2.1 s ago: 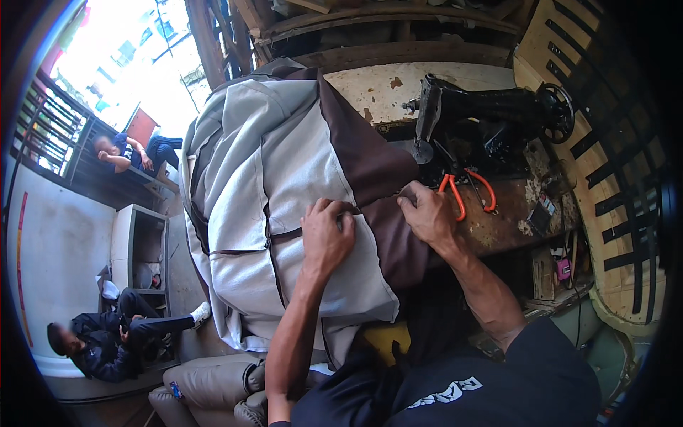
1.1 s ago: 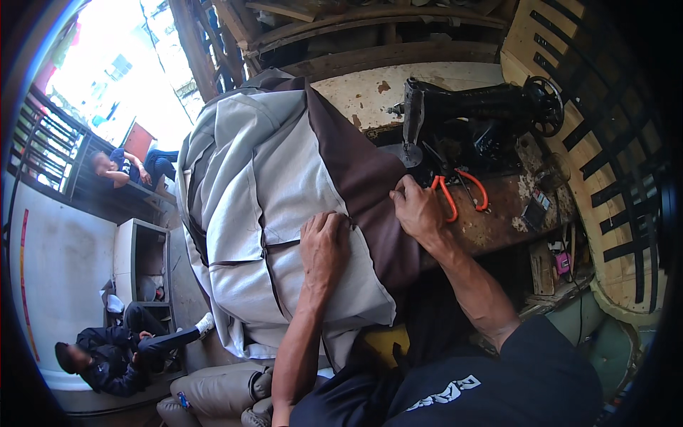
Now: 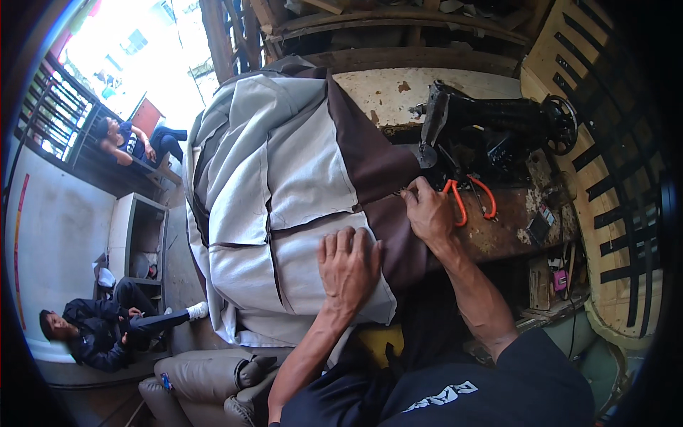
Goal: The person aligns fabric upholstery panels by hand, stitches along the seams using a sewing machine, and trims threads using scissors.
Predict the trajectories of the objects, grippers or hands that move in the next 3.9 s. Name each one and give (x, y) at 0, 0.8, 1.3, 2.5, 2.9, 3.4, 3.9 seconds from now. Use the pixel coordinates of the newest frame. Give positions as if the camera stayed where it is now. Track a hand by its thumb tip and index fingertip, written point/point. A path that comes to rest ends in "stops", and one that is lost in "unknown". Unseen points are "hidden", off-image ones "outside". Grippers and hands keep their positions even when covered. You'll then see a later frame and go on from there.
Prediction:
left hand: (374, 242)/(361, 228) (358, 237)/(353, 229) (344, 214)/(347, 209) (353, 206)/(347, 201) stops
right hand: (403, 190)/(411, 190) (403, 188)/(410, 188) (403, 189)/(411, 188) (374, 226)/(368, 221) (371, 222)/(368, 219) (382, 228)/(385, 221) (368, 230)/(369, 219)

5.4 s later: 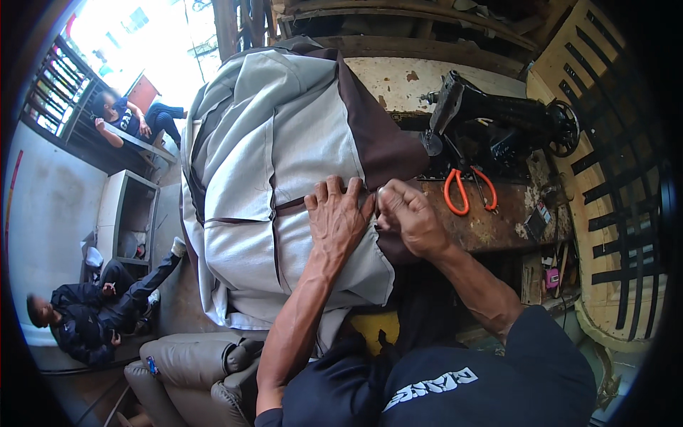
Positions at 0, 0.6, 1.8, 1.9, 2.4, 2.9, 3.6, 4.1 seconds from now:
left hand: (371, 199)/(356, 185) (372, 200)/(358, 185) (358, 196)/(347, 181) (356, 196)/(346, 180) (387, 263)/(378, 244) (389, 324)/(397, 313) (357, 218)/(357, 202) (353, 212)/(355, 204)
right hand: (381, 192)/(378, 211) (387, 227)/(387, 222) (406, 229)/(417, 217) (387, 206)/(400, 193) (383, 205)/(385, 193) (376, 211)/(371, 193) (377, 208)/(378, 198) (370, 206)/(372, 199)

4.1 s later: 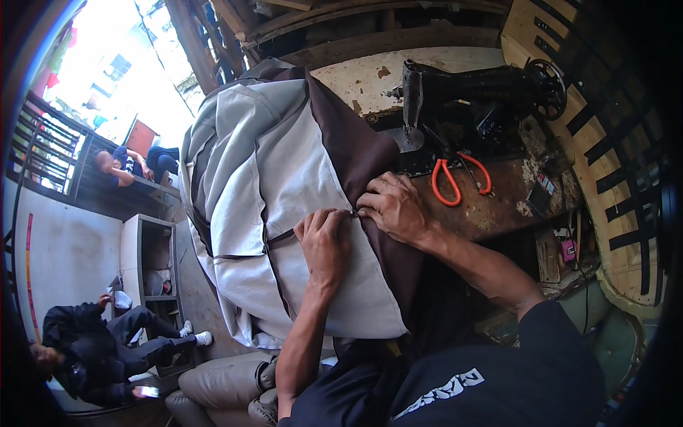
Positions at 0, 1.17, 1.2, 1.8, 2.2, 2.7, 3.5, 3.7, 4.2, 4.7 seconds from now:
left hand: (345, 222)/(346, 213) (336, 225)/(336, 218) (335, 226)/(335, 218) (332, 226)/(334, 220) (333, 229)/(334, 219) (347, 231)/(338, 216) (356, 244)/(336, 223) (348, 247)/(337, 229) (312, 232)/(315, 234) (313, 229)/(313, 233)
right hand: (361, 212)/(362, 206) (391, 207)/(399, 175) (391, 195)/(401, 165) (386, 209)/(405, 193) (401, 207)/(408, 188) (396, 201)/(402, 183) (392, 246)/(406, 230) (353, 283)/(349, 273) (356, 235)/(362, 235) (379, 266)/(383, 265)

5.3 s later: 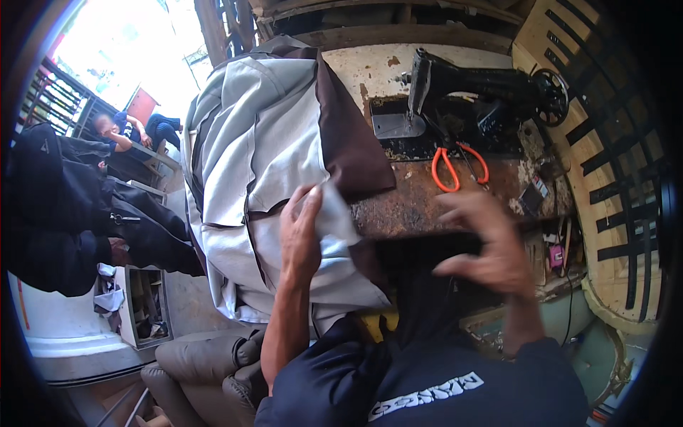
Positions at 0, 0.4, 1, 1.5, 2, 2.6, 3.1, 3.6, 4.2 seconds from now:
grey and brown upholstery cover: (283, 187) (288, 183) (291, 183) (282, 181) (282, 178) (294, 174) (286, 182) (294, 179) (291, 175)
orange-handled scissors: (451, 152) (451, 152) (451, 152) (451, 152) (451, 152) (462, 151) (457, 168) (397, 291) (397, 279)
left hand: (322, 188)/(333, 183) (328, 210)/(329, 188) (355, 202)/(339, 168) (341, 172)/(322, 146) (341, 171)/(324, 147) (349, 210)/(344, 189) (362, 245)/(358, 239) (357, 249)/(354, 242) (357, 264)/(352, 257)
right hand: (445, 257)/(459, 210) (382, 286)/(390, 270) (380, 295)/(394, 277) (369, 222)/(371, 201) (374, 207)/(380, 208) (454, 176)/(457, 159) (470, 196)/(472, 160) (406, 300)/(383, 292) (412, 276)/(381, 276)

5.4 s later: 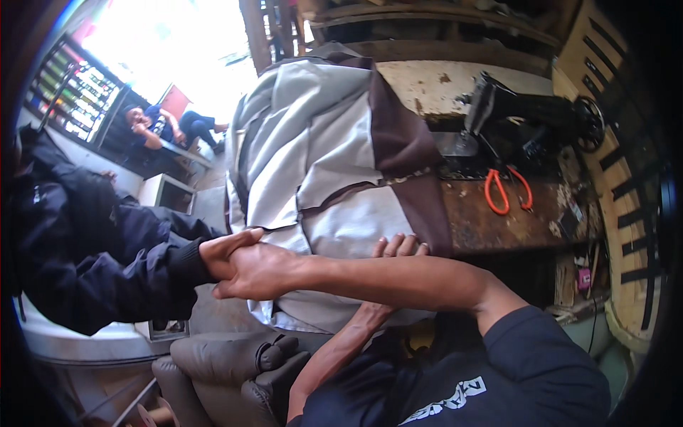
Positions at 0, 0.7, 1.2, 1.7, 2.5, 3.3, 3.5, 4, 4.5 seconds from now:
left hand: (428, 274)/(423, 246) (416, 344)/(427, 340) (424, 285)/(428, 268) (377, 202)/(380, 192) (385, 218)/(383, 195) (390, 228)/(384, 195) (390, 230)/(385, 198) (395, 224)/(391, 194) (398, 222)/(393, 193)
right hand: (215, 294)/(243, 269) (392, 197)/(389, 183) (393, 196)/(391, 184) (394, 194)/(393, 184) (399, 200)/(403, 184) (426, 179)/(439, 175) (427, 177)/(438, 171) (435, 173)/(446, 170) (435, 169)/(443, 157)

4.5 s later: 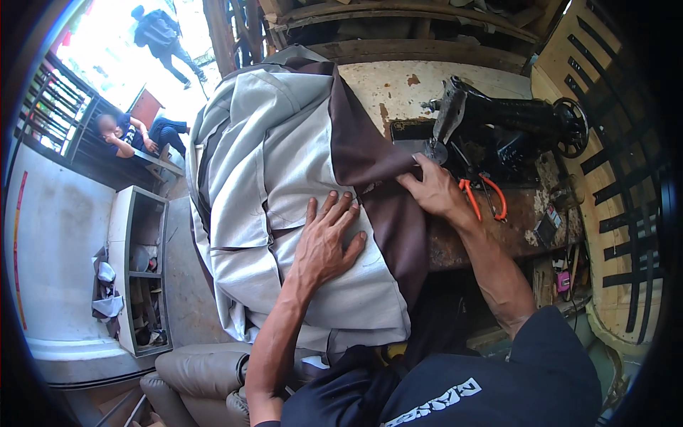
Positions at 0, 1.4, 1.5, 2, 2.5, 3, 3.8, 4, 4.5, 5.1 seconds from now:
left hand: (361, 236)/(355, 205) (335, 205)/(337, 197) (336, 205)/(338, 197) (338, 205)/(340, 198) (337, 203)/(341, 197) (339, 203)/(342, 197) (352, 217)/(345, 202) (355, 222)/(344, 202) (360, 223)/(346, 200) (335, 213)/(340, 201)
right hand: (399, 177)/(408, 162) (365, 233)/(361, 200) (366, 233)/(366, 199) (366, 239)/(368, 204) (367, 240)/(364, 206) (367, 238)/(362, 205) (391, 314)/(393, 294) (401, 322)/(398, 307) (403, 316)/(400, 310) (420, 280)/(426, 265)

